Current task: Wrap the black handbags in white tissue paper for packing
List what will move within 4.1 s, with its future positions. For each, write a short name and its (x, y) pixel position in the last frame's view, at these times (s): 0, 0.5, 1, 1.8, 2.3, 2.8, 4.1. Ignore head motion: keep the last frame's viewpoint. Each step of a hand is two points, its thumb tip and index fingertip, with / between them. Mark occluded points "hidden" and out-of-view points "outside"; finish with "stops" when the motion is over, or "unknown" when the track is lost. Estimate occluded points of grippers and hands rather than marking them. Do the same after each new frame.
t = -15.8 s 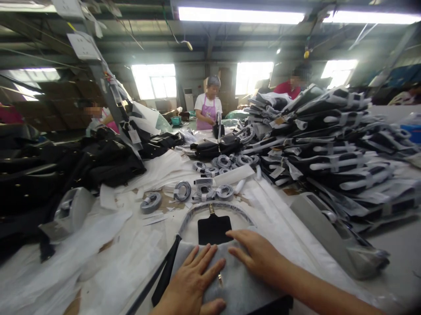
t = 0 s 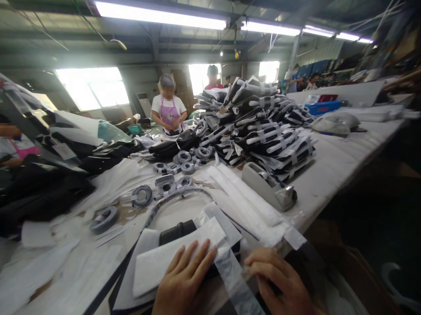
black handbag with wrapped handle: (184, 258) (180, 253) (182, 250) (184, 251) (183, 252) (183, 250) (181, 249)
translucent white wrapping strip: (236, 282) (219, 251) (215, 247) (231, 281) (227, 280) (222, 278) (216, 254)
left hand: (204, 272)/(215, 250) (207, 275)/(210, 243) (212, 261)/(210, 241) (206, 257)/(211, 242) (206, 256)/(212, 241) (206, 257)/(214, 244) (205, 264)/(213, 252)
right hand: (258, 271)/(247, 273) (222, 250)/(218, 248) (221, 245)/(218, 246) (257, 297)/(242, 288) unknown

